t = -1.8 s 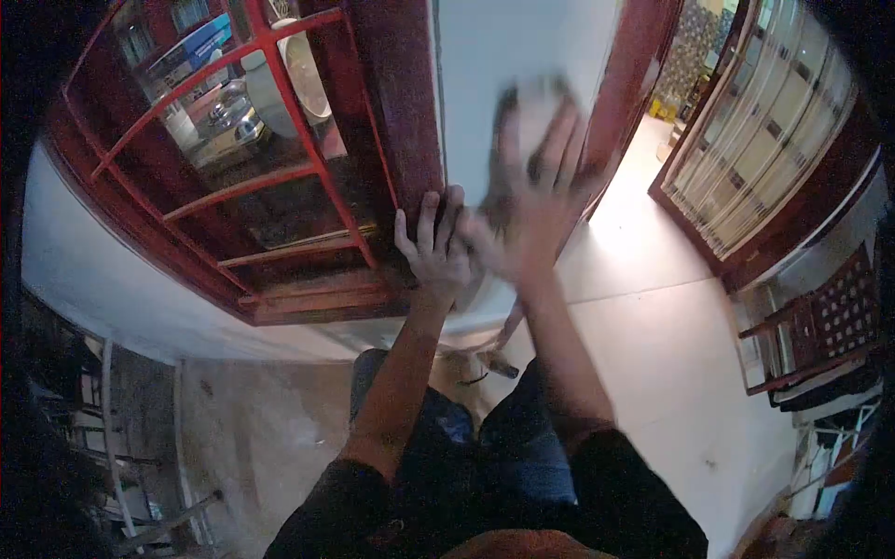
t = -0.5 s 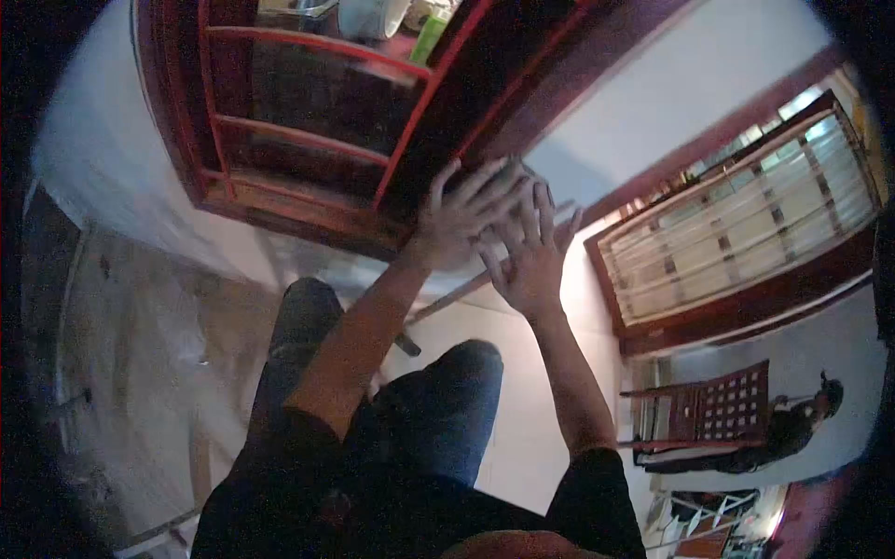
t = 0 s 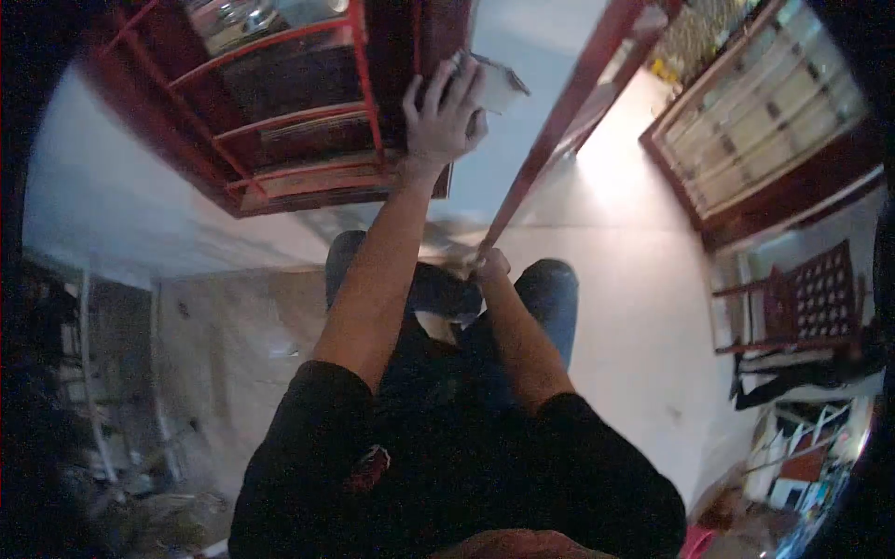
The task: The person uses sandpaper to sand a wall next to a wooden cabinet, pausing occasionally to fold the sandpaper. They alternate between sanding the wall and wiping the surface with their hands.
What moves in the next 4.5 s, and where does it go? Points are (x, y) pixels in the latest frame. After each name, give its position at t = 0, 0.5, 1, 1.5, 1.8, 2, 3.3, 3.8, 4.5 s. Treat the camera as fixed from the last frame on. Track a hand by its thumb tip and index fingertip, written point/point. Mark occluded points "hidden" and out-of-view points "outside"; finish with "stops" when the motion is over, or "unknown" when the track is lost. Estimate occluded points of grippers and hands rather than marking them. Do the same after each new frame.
folded sheet of sandpaper: (487, 84) (494, 95) (496, 99) (501, 98) (503, 90) (493, 90) outside outside (581, 25)
left hand: (480, 109)/(479, 69) (485, 108)/(474, 68) (490, 107)/(479, 67) (493, 111)/(479, 68) (493, 112)/(482, 69) (487, 113)/(483, 71) (499, 43)/outside (481, 61)/(424, 19) (506, 62)/(444, 11)
right hand: (479, 250)/(482, 250) (467, 280)/(472, 281) (465, 289)/(468, 292) (431, 279)/(441, 271) (425, 267)/(434, 261) (452, 214)/(464, 226) outside outside (526, 66)/(561, 13)

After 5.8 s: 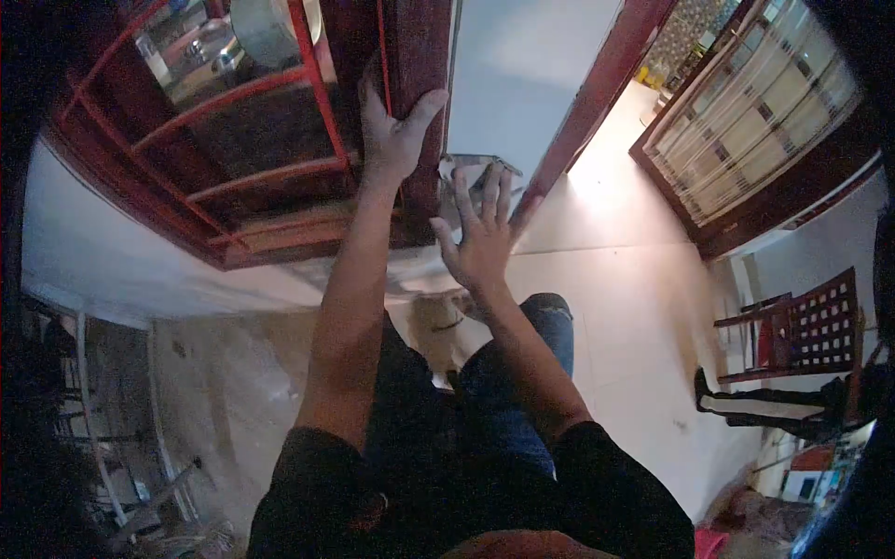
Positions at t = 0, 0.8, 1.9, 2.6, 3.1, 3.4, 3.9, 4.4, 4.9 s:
folded sheet of sandpaper: (478, 182) (554, 15) (526, 48) outside (507, 6) (481, 78) outside outside outside
left hand: (441, 95)/(400, 59) (430, 91)/(392, 57) (440, 93)/(377, 48) (439, 93)/(388, 52) (432, 90)/(384, 51) stops
right hand: (427, 209)/(458, 156) (473, 57)/outside (461, 114)/(499, 48) outside (440, 84)/(469, 19) (425, 130)/(445, 73) (466, 32)/outside (481, 21)/outside (508, 33)/outside

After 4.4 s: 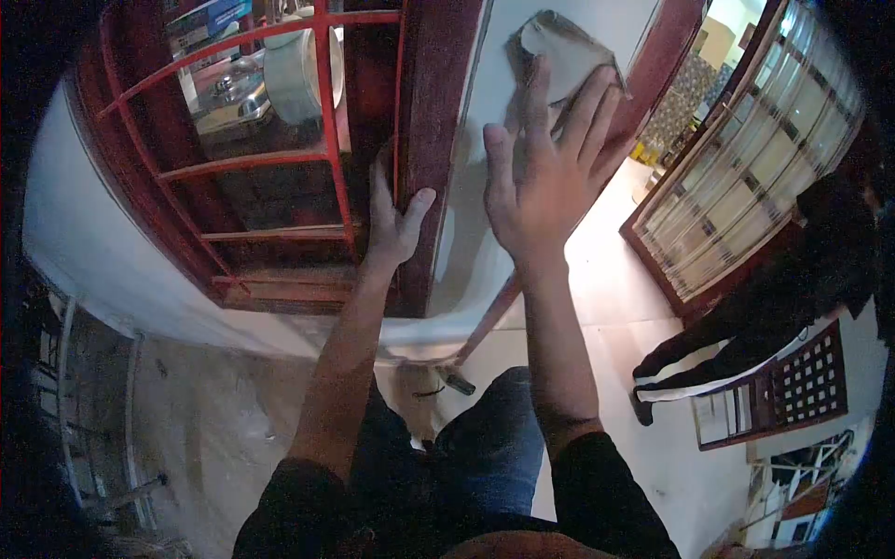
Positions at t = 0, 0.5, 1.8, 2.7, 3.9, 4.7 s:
folded sheet of sandpaper: (562, 59) (576, 90) (527, 136) (463, 324) (444, 371) (441, 370)
left hand: (427, 192)/(394, 150) (433, 191)/(395, 147) (428, 190)/(397, 151) (436, 321)/(404, 288) (440, 355)/(440, 350) (444, 356)/(438, 347)
right hand: (483, 144)/(530, 80) (506, 154)/(547, 104) (459, 145)/(508, 90) (477, 332)/(477, 327) (457, 349)/(448, 351) (456, 348)/(451, 347)

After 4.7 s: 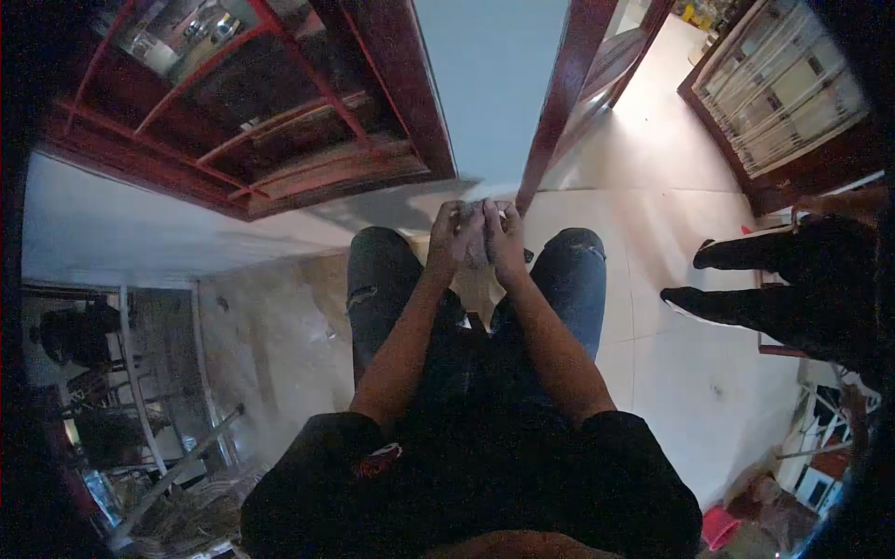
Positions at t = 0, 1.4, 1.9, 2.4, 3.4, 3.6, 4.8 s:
folded sheet of sandpaper: (474, 233) (470, 100) (446, 46) outside (473, 115) outside outside
left hand: (475, 217)/(469, 207) (511, 125)/(502, 69) (514, 84)/(488, 22) unknown
right hand: (489, 206)/(485, 206) (470, 191)/(481, 153) (470, 192)/(484, 150) (463, 197)/(483, 151) (463, 198)/(476, 160) stops

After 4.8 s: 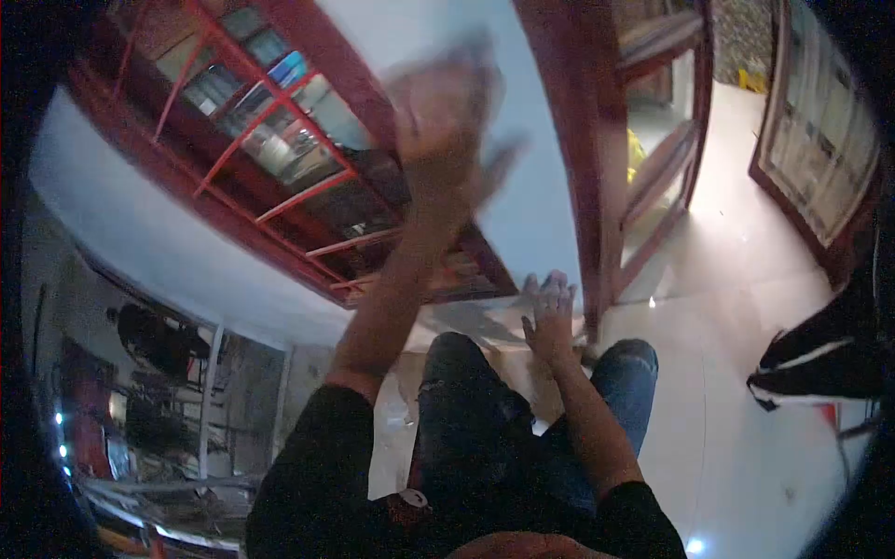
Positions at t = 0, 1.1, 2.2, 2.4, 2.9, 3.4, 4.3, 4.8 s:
folded sheet of sandpaper: (441, 77) (494, 219) (435, 91) (528, 225) (456, 142) (424, 86) (514, 217) (525, 252)
left hand: (526, 147)/(497, 76) (548, 253)/(526, 199) (532, 129)/(482, 74) (568, 248)/(552, 201) (541, 185)/(505, 133) (527, 127)/(473, 65) (552, 245)/(538, 204) (537, 276)/(539, 253)
right hand: (524, 319)/(530, 277) (526, 316)/(535, 278) (525, 315)/(533, 279) (529, 319)/(533, 286) (528, 312)/(533, 277) (525, 317)/(531, 282) (526, 319)/(532, 287) (517, 331)/(529, 299)

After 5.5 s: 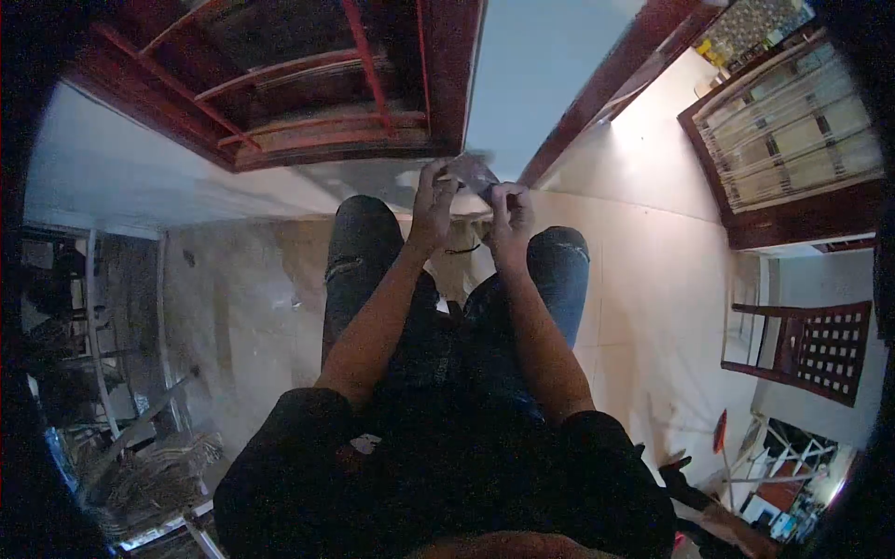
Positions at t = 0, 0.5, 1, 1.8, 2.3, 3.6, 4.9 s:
folded sheet of sandpaper: (473, 176) (456, 191) (463, 202) (469, 208) (471, 210) (466, 205) (473, 214)
left hand: (453, 188)/(447, 165) (451, 183)/(443, 169) (461, 193)/(459, 178) (462, 186)/(463, 183) (466, 190)/(466, 186) (464, 193)/(466, 182) (468, 196)/(469, 190)
right hand: (494, 192)/(494, 195) (466, 214)/(469, 202) (485, 192)/(480, 189) (477, 198)/(481, 194) (482, 196)/(484, 195) (481, 197)/(484, 195) (489, 195)/(491, 197)

